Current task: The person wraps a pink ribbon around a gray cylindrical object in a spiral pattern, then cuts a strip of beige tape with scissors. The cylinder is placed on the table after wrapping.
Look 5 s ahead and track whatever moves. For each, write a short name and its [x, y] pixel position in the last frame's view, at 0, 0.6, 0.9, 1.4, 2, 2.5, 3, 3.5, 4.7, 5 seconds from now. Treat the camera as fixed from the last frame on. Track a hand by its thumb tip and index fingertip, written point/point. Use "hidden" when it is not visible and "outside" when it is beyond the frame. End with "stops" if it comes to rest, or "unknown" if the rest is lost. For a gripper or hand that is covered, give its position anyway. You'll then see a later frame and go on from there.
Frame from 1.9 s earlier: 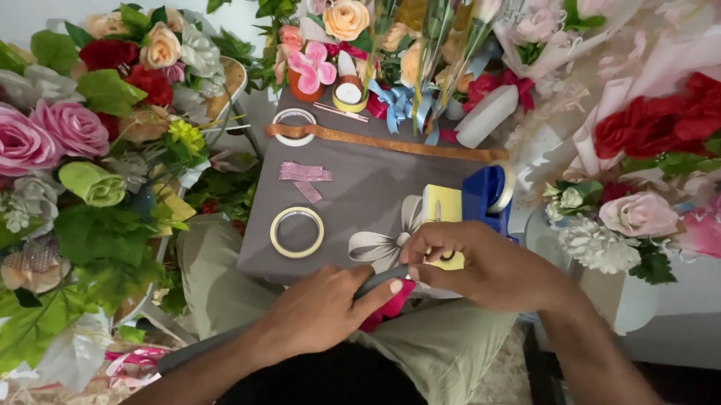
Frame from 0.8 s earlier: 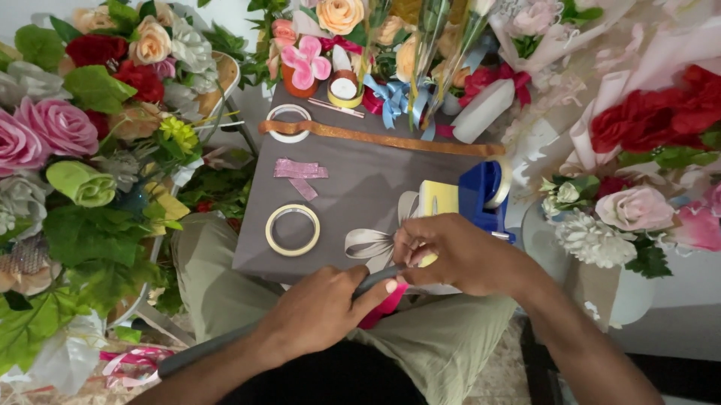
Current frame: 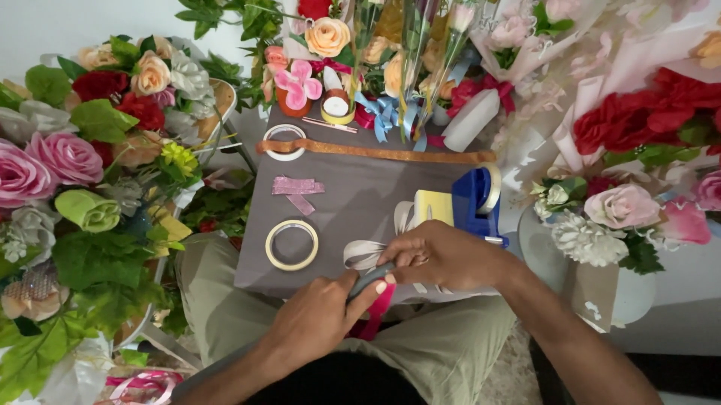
gray cylindrical tube: [246, 353] [314, 337] [330, 338] [331, 340] [341, 341] [350, 335] [343, 334] [347, 334] [347, 322] [349, 321]
bright pink ribbon: [379, 306] [379, 274] [385, 273] [394, 284] [402, 286] [406, 285] [405, 284] [407, 285] [400, 277] [402, 278]
left hand: [381, 292]/[352, 294] [368, 236]/[364, 288] [371, 235]/[371, 285] [366, 228]/[364, 285] [374, 235]/[371, 294] [382, 235]/[394, 295] [367, 222]/[368, 282] [370, 227]/[372, 291] [362, 222]/[363, 280] [362, 221]/[362, 281]
right hand: [389, 276]/[376, 272] [383, 259]/[379, 253] [381, 259]/[381, 277] [379, 257]/[385, 276] [386, 264]/[381, 276] [391, 254]/[390, 269] [390, 254]/[395, 275] [389, 256]/[391, 272] [390, 253]/[391, 274] [388, 252]/[397, 274]

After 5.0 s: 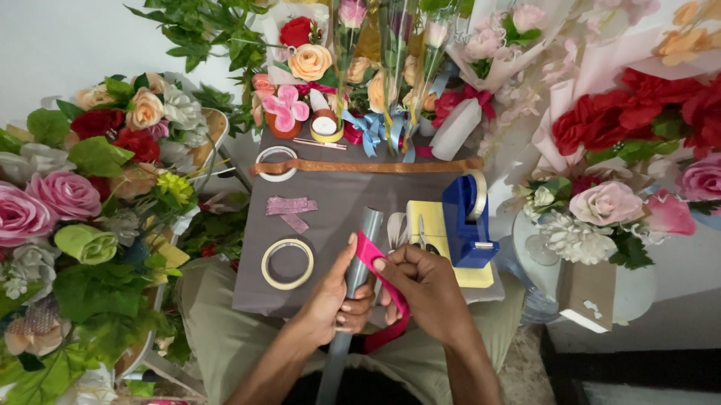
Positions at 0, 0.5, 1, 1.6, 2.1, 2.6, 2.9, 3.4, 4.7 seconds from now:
gray cylindrical tube: [344, 335] [348, 332] [358, 330] [353, 331] [348, 324] [351, 321] [351, 321] [355, 323] [351, 302]
bright pink ribbon: [392, 289] [396, 293] [402, 294] [392, 292] [387, 289] [387, 286] [386, 286] [387, 291] [375, 262]
left hand: [351, 236]/[355, 294] [356, 245]/[353, 305] [366, 246]/[385, 303] [362, 245]/[372, 303] [355, 244]/[358, 301] [357, 242]/[359, 301] [354, 241]/[359, 299] [362, 252]/[357, 312] [353, 238]/[356, 296]
right hand: [376, 264]/[386, 285] [377, 268]/[385, 277] [386, 268]/[385, 284] [377, 270]/[373, 272] [374, 268]/[384, 289] [378, 268]/[385, 287] [377, 266]/[385, 285] [379, 279]/[368, 274] [376, 266]/[386, 284]

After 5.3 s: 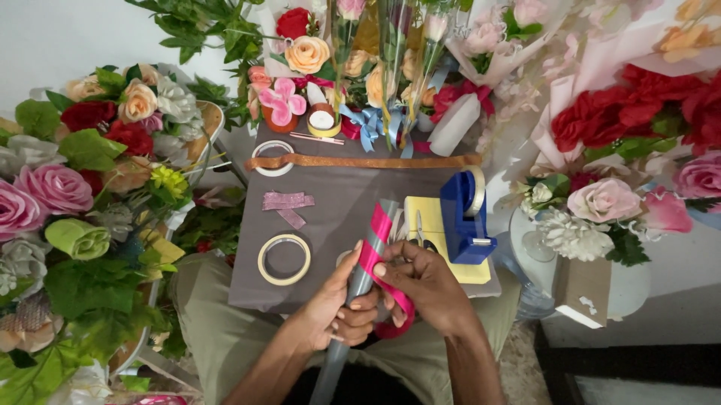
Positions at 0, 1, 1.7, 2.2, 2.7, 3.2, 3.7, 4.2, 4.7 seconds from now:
gray cylindrical tube: [354, 300] [362, 285] [360, 294] [361, 295] [376, 289] [359, 280] [358, 286] [364, 287] [375, 278]
bright pink ribbon: [372, 262] [376, 255] [374, 258] [374, 261] [387, 256] [374, 255] [373, 255] [374, 263] [382, 253]
left hand: [358, 247]/[352, 305] [358, 239]/[362, 294] [361, 245]/[360, 305] [364, 248]/[356, 308] [381, 251]/[394, 299] [357, 237]/[361, 291] [360, 241]/[363, 297] [364, 251]/[369, 310] [370, 250]/[386, 301]
right hand: [375, 271]/[381, 270] [382, 263]/[384, 280] [383, 267]/[390, 284] [381, 270]/[373, 276] [386, 262]/[383, 272] [381, 264]/[389, 284] [379, 265]/[388, 284] [380, 276]/[372, 278] [381, 263]/[380, 275]

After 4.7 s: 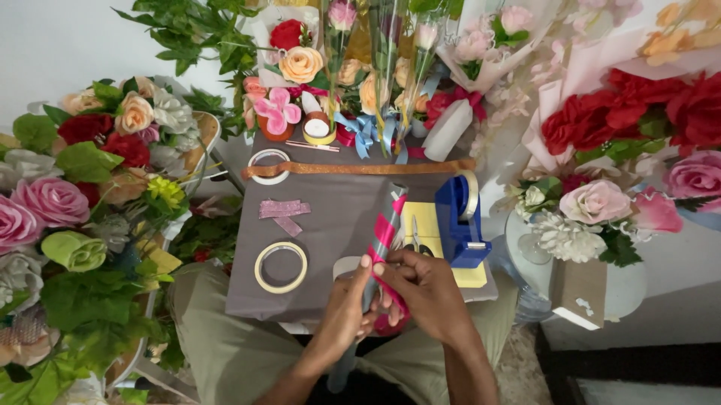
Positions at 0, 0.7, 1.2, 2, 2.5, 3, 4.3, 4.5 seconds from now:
gray cylindrical tube: [371, 283] [355, 277] [356, 281] [376, 275] [361, 269] [362, 274] [377, 266] [367, 261]
left hand: [364, 256]/[382, 306] [346, 239]/[354, 295] [353, 245]/[357, 303] [372, 253]/[386, 301] [352, 242]/[359, 297] [357, 246]/[359, 303] [371, 251]/[386, 298] [356, 248]/[362, 300]

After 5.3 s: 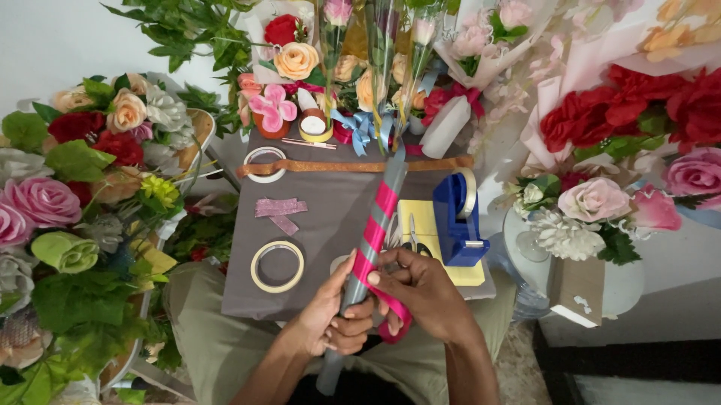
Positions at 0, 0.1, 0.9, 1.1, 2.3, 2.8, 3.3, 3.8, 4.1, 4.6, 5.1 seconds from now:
gray cylindrical tube: [363, 269] [363, 271] [377, 260] [367, 253] [379, 268] [383, 259] [372, 245] [374, 251] [375, 255] [386, 244] [370, 234]
bright pink ribbon: [364, 266] [365, 267] [376, 252] [372, 255] [379, 264] [384, 253] [372, 253] [372, 258] [372, 262] [380, 252] [369, 253]
left hand: [352, 255]/[346, 315] [352, 257]/[345, 316] [368, 252]/[383, 297] [357, 248]/[364, 299] [370, 253]/[380, 319] [373, 254]/[372, 309] [356, 242]/[361, 297] [360, 250]/[358, 306] [363, 253]/[355, 310] [370, 250]/[390, 297] [354, 243]/[361, 293]
right hand: [370, 278]/[368, 275] [371, 282]/[362, 284] [378, 263]/[374, 269] [376, 265]/[380, 280] [382, 276]/[373, 277] [383, 265]/[383, 280] [379, 264]/[386, 282] [381, 269]/[385, 280] [376, 273]/[367, 275] [380, 262]/[379, 272] [376, 268]/[380, 286]

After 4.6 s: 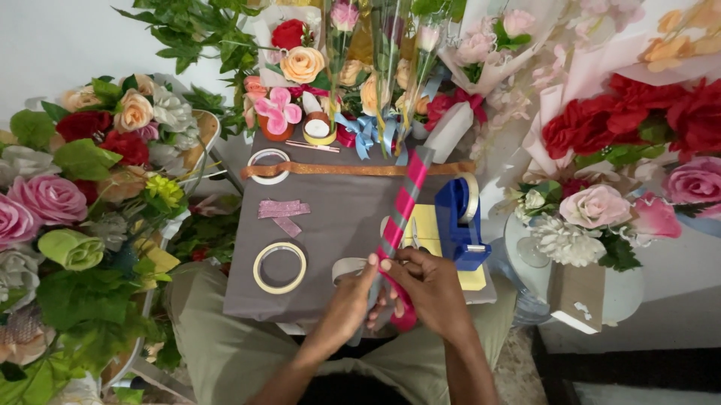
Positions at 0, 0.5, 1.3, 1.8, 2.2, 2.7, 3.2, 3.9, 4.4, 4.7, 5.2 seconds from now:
gray cylindrical tube: [389, 246] [373, 237] [382, 248] [394, 243] [390, 242] [378, 230] [372, 237] [387, 234] [384, 231] [374, 219] [376, 224]
bright pink ribbon: [383, 254] [371, 255] [375, 266] [382, 261] [382, 254] [373, 255] [368, 257] [378, 254] [379, 247] [371, 253] [368, 256]
left hand: [373, 253]/[392, 299] [357, 245]/[364, 295] [364, 256]/[360, 310] [371, 246]/[394, 307] [371, 254]/[382, 304] [358, 243]/[360, 297] [355, 245]/[358, 303] [363, 241]/[381, 304] [368, 247]/[380, 297] [355, 241]/[361, 295] [354, 246]/[354, 302]
right hand: [383, 264]/[382, 274] [379, 270]/[382, 288] [382, 280]/[388, 292] [384, 273]/[379, 281] [381, 266]/[381, 282] [378, 268]/[379, 287] [373, 268]/[378, 283] [376, 267]/[372, 274] [375, 263]/[368, 266] [372, 267]/[379, 285] [374, 267]/[380, 276]

